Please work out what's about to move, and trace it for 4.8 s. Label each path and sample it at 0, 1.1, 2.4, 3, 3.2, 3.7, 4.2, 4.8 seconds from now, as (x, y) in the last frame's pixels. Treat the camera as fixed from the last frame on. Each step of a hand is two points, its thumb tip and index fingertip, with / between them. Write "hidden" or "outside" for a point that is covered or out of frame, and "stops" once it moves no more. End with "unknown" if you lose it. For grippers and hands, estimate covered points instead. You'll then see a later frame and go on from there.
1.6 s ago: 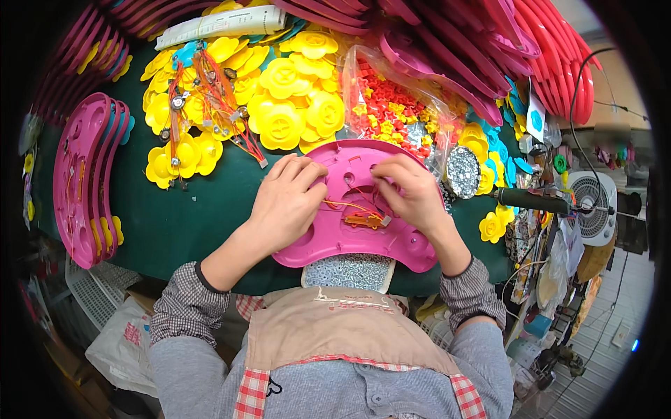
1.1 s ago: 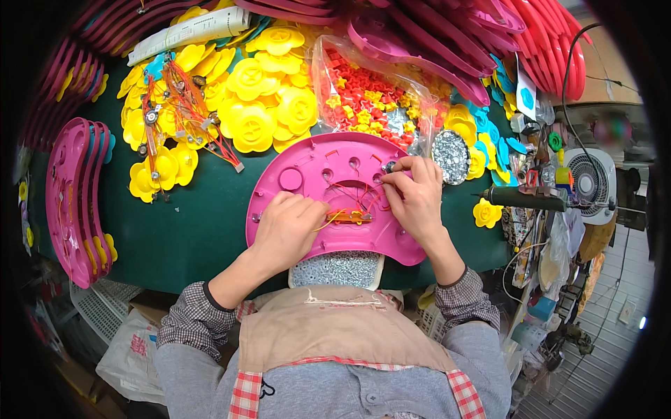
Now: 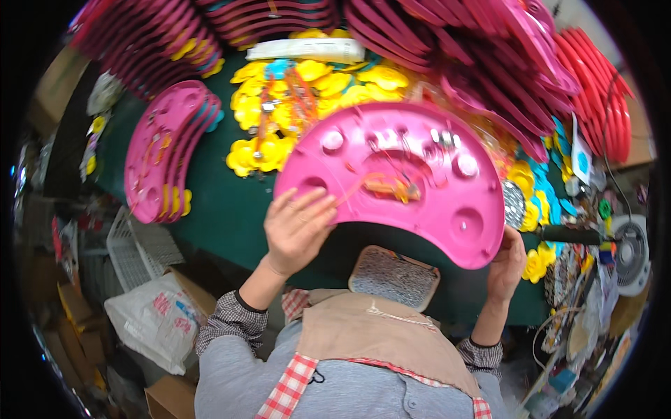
pink curved plastic toy panel: (393, 175) (148, 134) stops
pink curved plastic toy panel: hidden hidden (530, 37) (434, 174) (413, 180) (391, 199) (408, 180) (399, 206)
blue plastic flower: (278, 69) (276, 67) (349, 218) (337, 228) (336, 226) (334, 223) (332, 220) hidden
left hand: (322, 220)/(327, 210) (284, 71)/(271, 55) (366, 225)/(370, 215) (369, 170)/(382, 146) (303, 178)/(325, 152) (317, 197)/(315, 169) (334, 172)/(331, 142) (324, 209)/(318, 185)
right hand: (514, 241)/(498, 226) (441, 216)/(440, 209) (539, 87)/(550, 76) (534, 224)/(537, 203) (494, 224)/(491, 200) (450, 245)/(470, 222) (454, 236)/(476, 215) (453, 248)/(470, 221)

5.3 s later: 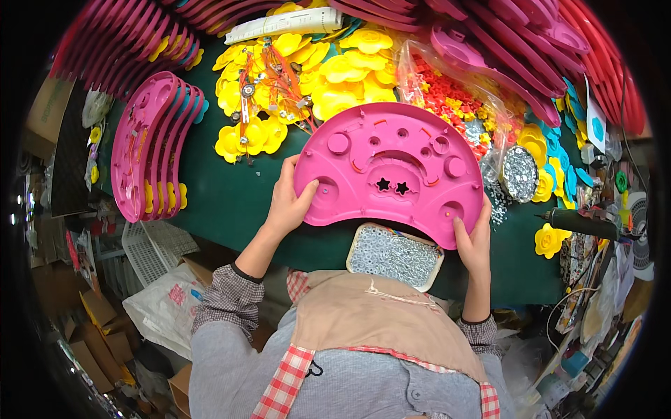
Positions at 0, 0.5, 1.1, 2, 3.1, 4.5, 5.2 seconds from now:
pink curved plastic toy panel: (393, 173) (404, 177) (412, 181) stops
small yellow star button: hidden hidden (444, 148) hidden (405, 190) stops
small red star button: hidden hidden (442, 163) (420, 202) stops
left hand: (315, 181)/(304, 157) (391, 229)/(397, 208) (406, 183)/(412, 163) (400, 205)/(405, 195) (393, 199)/(401, 192) (370, 264)/(369, 260) (371, 269)/(371, 263)
right hand: (456, 216)/(476, 188) (489, 153)/(490, 139) (448, 172)/(448, 142) (423, 210)/(422, 195) (407, 242)/(414, 230) (426, 202)/(430, 197) (390, 258)/(393, 250)

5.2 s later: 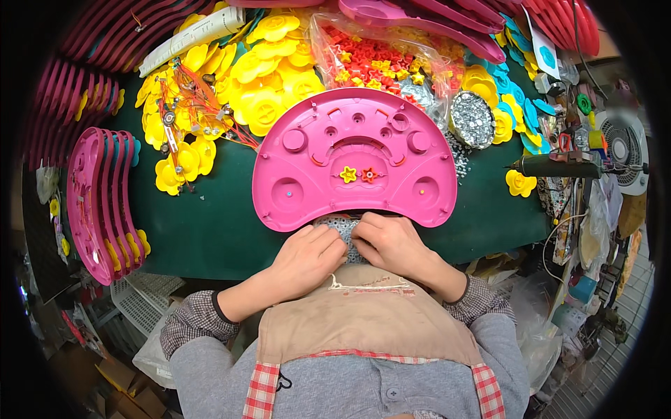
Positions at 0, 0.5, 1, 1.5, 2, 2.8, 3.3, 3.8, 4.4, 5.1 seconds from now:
dark green electric screwdriver: (559, 168) (559, 168) (559, 168) (559, 168) (559, 168) (541, 206) (551, 244) (526, 220) (519, 196) (564, 226)
left hand: (340, 260)/(337, 254) (337, 257)/(340, 249) (347, 260)/(342, 254) (353, 260)/(345, 253) (367, 221)/(371, 213) (378, 208)/(378, 201) (424, 212)/(425, 200) (408, 213)/(403, 203) (406, 213)/(400, 205) (456, 189)/(462, 175)
right hand: (357, 243)/(358, 234) (363, 249)/(359, 242) (362, 182)/(364, 176) (361, 179)/(366, 174) (545, 174)/(561, 179) (497, 182)/(521, 168) (502, 232)/(531, 203) (469, 194)/(500, 175) (467, 184)/(494, 155) (522, 198)/(557, 183)

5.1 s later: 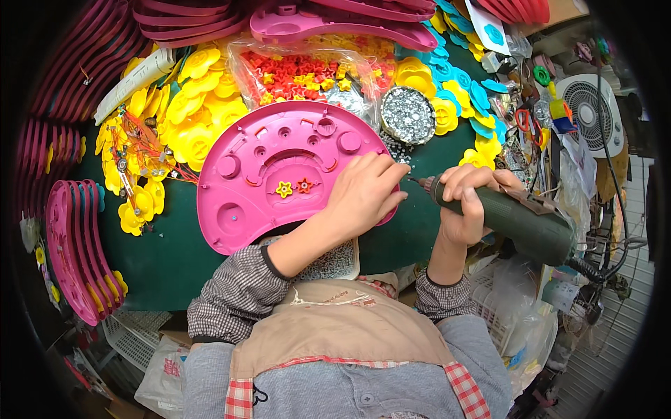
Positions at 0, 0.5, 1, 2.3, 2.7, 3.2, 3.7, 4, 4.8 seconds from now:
dark green electric screwdriver: (505, 217) (452, 236) (413, 244) (281, 192) (304, 223) (364, 204) (388, 201) (395, 210) (442, 228)
orange circuit board with wires: hidden hidden hidden hidden hidden hidden (79, 175) (32, 179) (304, 187)
left hand: (397, 190)/(400, 175) (329, 225)/(324, 217) (308, 237)/(294, 230) (256, 250)/(246, 252) (256, 243)/(249, 240) (149, 192)/(140, 195) (69, 184)/(71, 185) unknown
right hand: (464, 188)/(503, 165) (391, 236)/(435, 188) (340, 257)/(380, 195) (226, 209)/(215, 190) (240, 257)/(238, 201) (289, 220)/(306, 169) (316, 210)/(336, 164) (325, 216)/(347, 169) (364, 212)/(405, 177)

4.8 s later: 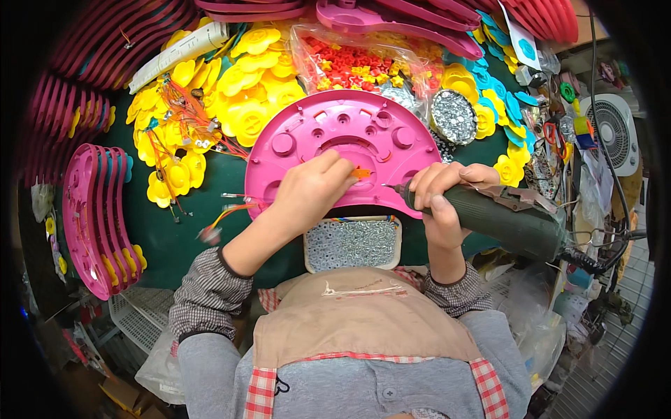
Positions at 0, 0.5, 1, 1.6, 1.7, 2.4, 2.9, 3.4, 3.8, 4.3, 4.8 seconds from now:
dark green electric screwdriver: (493, 217) (466, 189) (483, 212) (492, 253) (492, 253) (479, 226) (442, 180) (434, 170) (467, 191) (477, 254) (452, 240)
orange circuit board with wires: (356, 173) (362, 173) (358, 175) (350, 178) (350, 178) (350, 179) (346, 176) (340, 176) (349, 182) stops
left hand: (347, 182)/(346, 169) (357, 180)/(355, 172) (357, 186)/(358, 170) (364, 234)/(358, 228) (362, 238)/(354, 230) (337, 197)/(334, 183) (332, 180)/(330, 172) (329, 187)/(326, 179) (365, 252)/(363, 245) (358, 248)/(359, 234) (352, 234)/(356, 217)
right hand: (428, 197)/(467, 168) (401, 171)/(433, 145) (418, 197)/(446, 160) (432, 254)/(474, 217) (431, 255)/(473, 217) (396, 208)/(438, 175) (368, 168)/(397, 138) (367, 165)/(390, 137) (394, 184)/(428, 145) (412, 265)/(445, 223) (381, 242)/(413, 201)

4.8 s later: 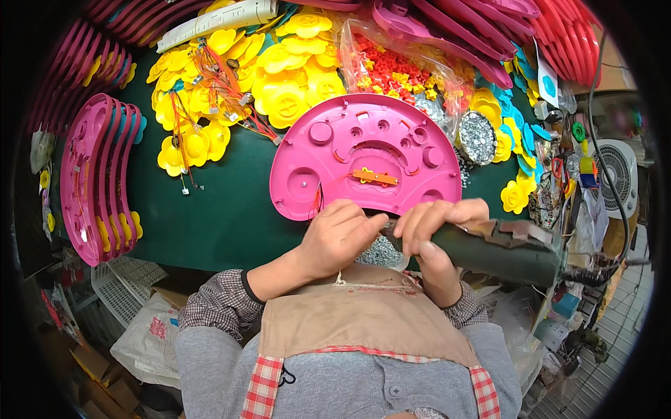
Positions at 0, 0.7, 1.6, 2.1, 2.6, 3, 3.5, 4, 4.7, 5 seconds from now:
dark green electric screwdriver: (480, 248) (445, 159) (494, 180) (536, 224) (549, 188) (549, 221) (549, 229) (547, 229) (515, 189) (501, 170)
left hand: (371, 232)/(381, 216) (323, 235)/(314, 226) (300, 177)/(302, 158) (409, 145)/(422, 137) (406, 142)/(411, 133) (436, 180)/(437, 166) (429, 183)/(426, 173) (464, 144)/(468, 130) (429, 138)/(425, 132) (414, 157)/(413, 155)
right hand: (414, 242)/(453, 208) (376, 153)/(397, 126) (446, 153)/(479, 134) (504, 184)/(534, 173) (521, 151)/(541, 150) (522, 192)/(555, 176) (516, 207)/(549, 191) (517, 190)/(545, 184) (475, 158)/(502, 145) (452, 146)/(476, 132)

